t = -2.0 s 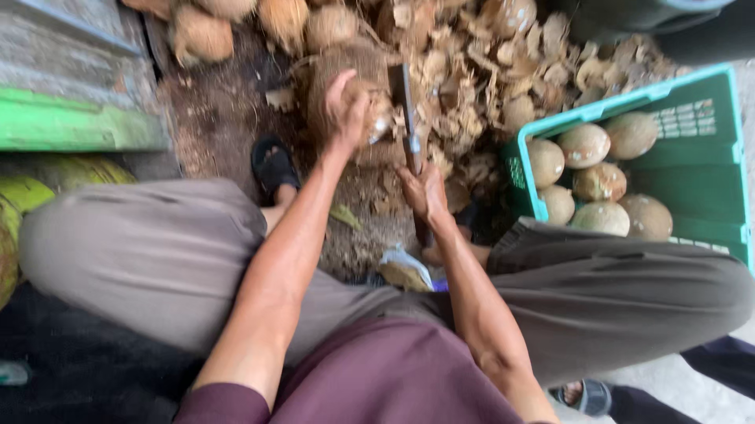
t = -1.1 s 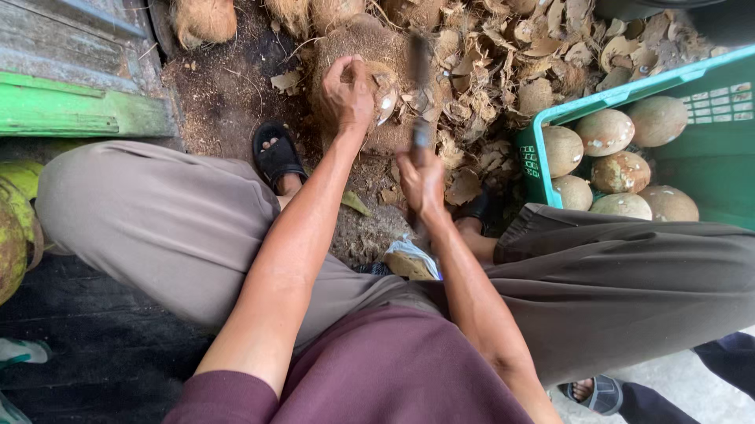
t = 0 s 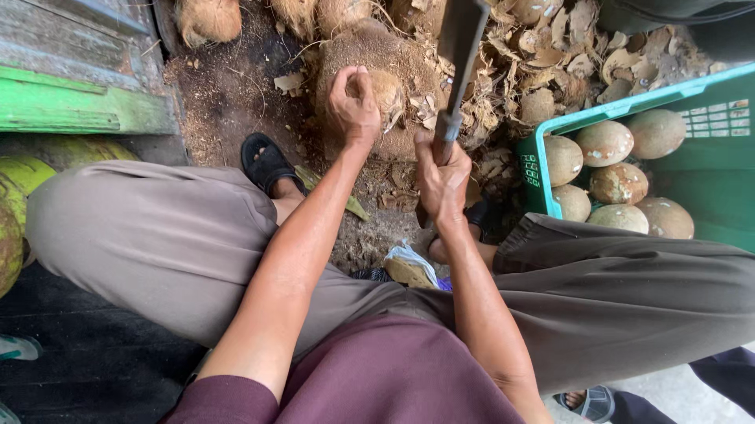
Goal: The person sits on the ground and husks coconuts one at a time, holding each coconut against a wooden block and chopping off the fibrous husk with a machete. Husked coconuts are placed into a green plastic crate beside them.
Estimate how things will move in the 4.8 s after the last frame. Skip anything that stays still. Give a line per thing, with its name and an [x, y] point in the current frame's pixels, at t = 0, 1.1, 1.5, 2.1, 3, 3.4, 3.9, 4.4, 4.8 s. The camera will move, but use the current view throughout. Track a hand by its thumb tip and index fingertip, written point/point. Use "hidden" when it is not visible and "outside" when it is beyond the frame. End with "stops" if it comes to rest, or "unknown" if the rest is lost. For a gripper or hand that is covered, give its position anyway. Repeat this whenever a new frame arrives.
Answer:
machete with wooden handle: [449, 115] [425, 130] [418, 136] [456, 116] [445, 126] [432, 127] [455, 117] [417, 134] [452, 115]
left hand: [363, 73]/[364, 77] [366, 72]/[362, 74] [381, 78]/[362, 77] [375, 66]/[376, 81] [366, 52]/[371, 74] [364, 58]/[365, 76] [364, 59]/[369, 80] [373, 59]/[374, 75] [379, 66]/[367, 70]
right hand: [416, 141]/[420, 159] [404, 149]/[414, 169] [399, 161]/[409, 180] [421, 144]/[425, 162] [421, 151]/[426, 172] [409, 152]/[415, 169] [416, 147]/[421, 168] [410, 145]/[414, 160] [427, 139]/[432, 145]

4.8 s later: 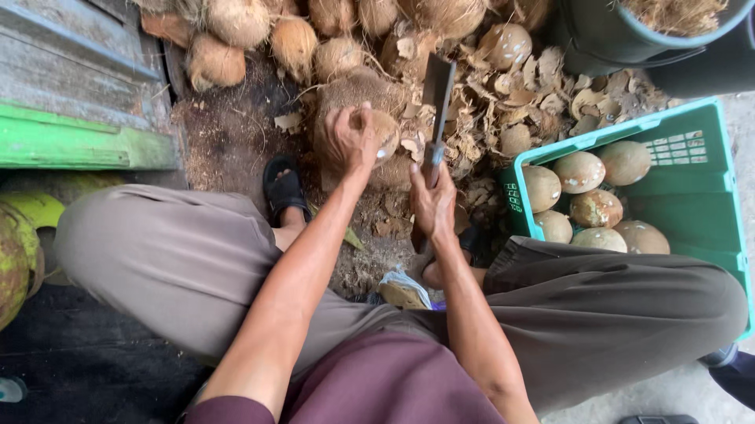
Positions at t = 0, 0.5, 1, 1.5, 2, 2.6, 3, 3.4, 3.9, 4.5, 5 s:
machete with wooden handle: [435, 148] [461, 155] [407, 170] [413, 164] [404, 171] [423, 157] [423, 160] [410, 171] [430, 160] [410, 171] [414, 162]
left hand: [369, 107]/[359, 111] [359, 96]/[363, 108] [358, 100]/[359, 111] [356, 101]/[358, 109] [357, 107]/[357, 107] [368, 104]/[358, 109] [366, 106]/[359, 108] [367, 111]/[354, 113] [369, 109]/[363, 106] [368, 95]/[367, 110] [366, 97]/[366, 109]
right hand: [414, 170]/[419, 175] [424, 168]/[421, 180] [395, 176]/[400, 188] [396, 177]/[403, 191] [388, 190]/[395, 202] [403, 177]/[412, 193] [402, 177]/[408, 193] [398, 188]/[398, 196] [410, 178]/[416, 194] [397, 179]/[402, 191] [395, 180]/[399, 194]

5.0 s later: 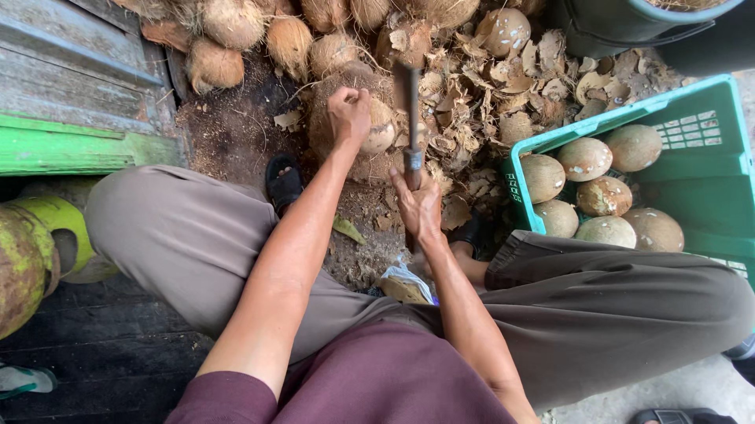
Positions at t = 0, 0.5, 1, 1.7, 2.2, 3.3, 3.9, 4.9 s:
partly shelled coconut: [370, 126] [374, 124] [372, 127] [366, 128] [381, 122] [388, 121] stops
machete with wooden handle: [413, 154] [424, 149] [410, 160] [407, 160] [434, 146] [422, 155] [442, 144] [420, 152]
left hand: [363, 89]/[364, 100] [366, 96]/[364, 106] [365, 92]/[363, 101] [354, 102]/[352, 106] [373, 93]/[369, 103] stops
right hand: [394, 173]/[399, 187] [404, 167]/[408, 183] [399, 170]/[404, 190] [392, 185]/[398, 198] [415, 167]/[422, 182] [408, 171]/[421, 189] [420, 164]/[424, 181] [404, 169]/[410, 187]

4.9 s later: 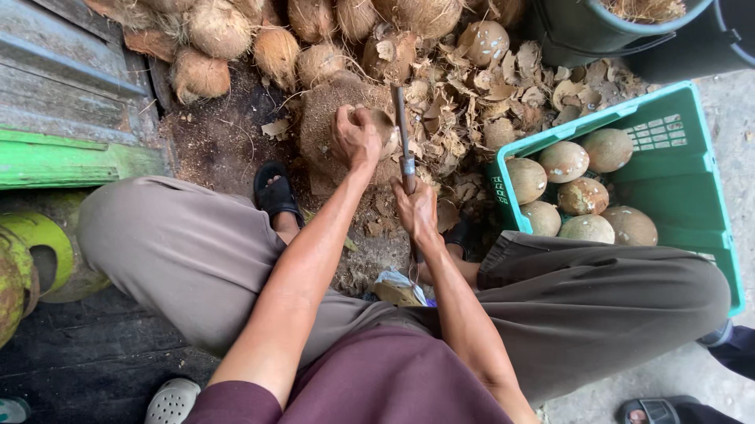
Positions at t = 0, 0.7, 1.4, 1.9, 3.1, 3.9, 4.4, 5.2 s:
partly shelled coconut: [375, 134] [369, 133] [366, 136] [358, 134] [362, 133] [363, 137] [368, 141] [361, 143]
machete with wooden handle: [407, 163] [421, 155] [405, 172] [405, 170] [410, 162] [398, 166] [406, 167] [403, 173]
left hand: [359, 108]/[358, 115] [355, 114]/[359, 120] [349, 112]/[350, 117] [336, 107]/[338, 118] [355, 99]/[354, 116] [355, 101]/[354, 117] [361, 104]/[363, 119] [356, 100]/[348, 127]
right hand: [392, 178]/[399, 195] [400, 176]/[407, 192] [388, 193]/[390, 205] [387, 188]/[391, 201] [391, 182]/[398, 200] [388, 184]/[399, 201] [396, 176]/[404, 193] [392, 192]/[402, 206]

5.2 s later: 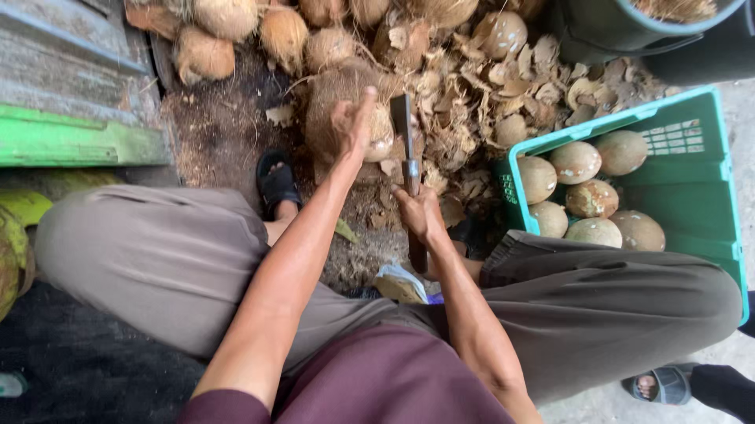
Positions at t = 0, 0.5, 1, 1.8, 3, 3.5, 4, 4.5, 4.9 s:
machete with wooden handle: [412, 166] [442, 144] [408, 160] [411, 160] [401, 160] [404, 159] [401, 163] [422, 150] [418, 147]
left hand: [366, 85]/[356, 114] [367, 90]/[369, 105] [362, 92]/[362, 110] [358, 91]/[357, 104] [350, 91]/[344, 110] [360, 93]/[349, 107] [361, 96]/[350, 109] [351, 96]/[340, 83] [345, 93]/[351, 96]
right hand: [398, 185]/[408, 200] [412, 164]/[416, 186] [397, 173]/[401, 189] [394, 174]/[394, 186] [396, 177]/[401, 192] [393, 178]/[399, 192] [391, 185]/[394, 192] [403, 175]/[408, 183] [399, 168]/[405, 186]

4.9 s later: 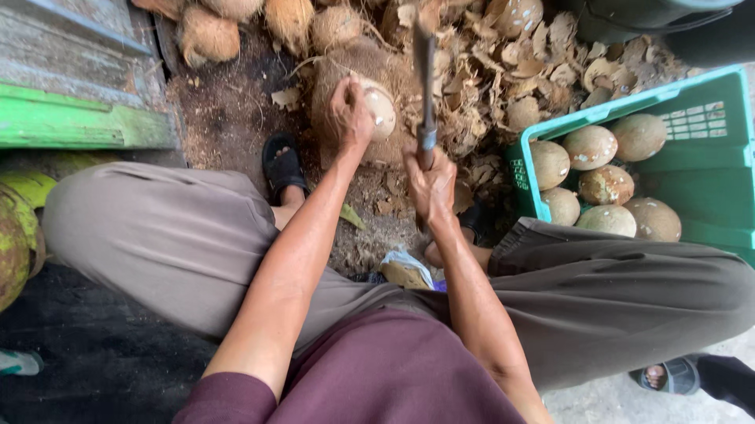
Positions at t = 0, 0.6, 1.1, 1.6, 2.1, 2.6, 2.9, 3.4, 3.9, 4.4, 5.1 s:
machete with wooden handle: [427, 132] [419, 142] [415, 146] [422, 146] [425, 132] [407, 148] [413, 147] [435, 130] [437, 128] [441, 125] [420, 132]
left hand: [352, 76]/[358, 80] [361, 77]/[364, 75] [363, 83]/[366, 79] [355, 82]/[361, 84] [360, 85]/[348, 87] [354, 95]/[340, 95] [353, 88]/[340, 94] [356, 78]/[352, 82] [352, 63]/[353, 89] [359, 74]/[364, 91] [361, 80]/[367, 92]
right hand: [407, 154]/[413, 173] [406, 168]/[415, 182] [404, 159]/[413, 173] [409, 171]/[412, 181] [401, 158]/[408, 174] [394, 163]/[398, 178] [408, 172]/[410, 179] [414, 151]/[424, 160] [419, 150]/[425, 159] [415, 148]/[421, 166] [398, 152]/[411, 169]

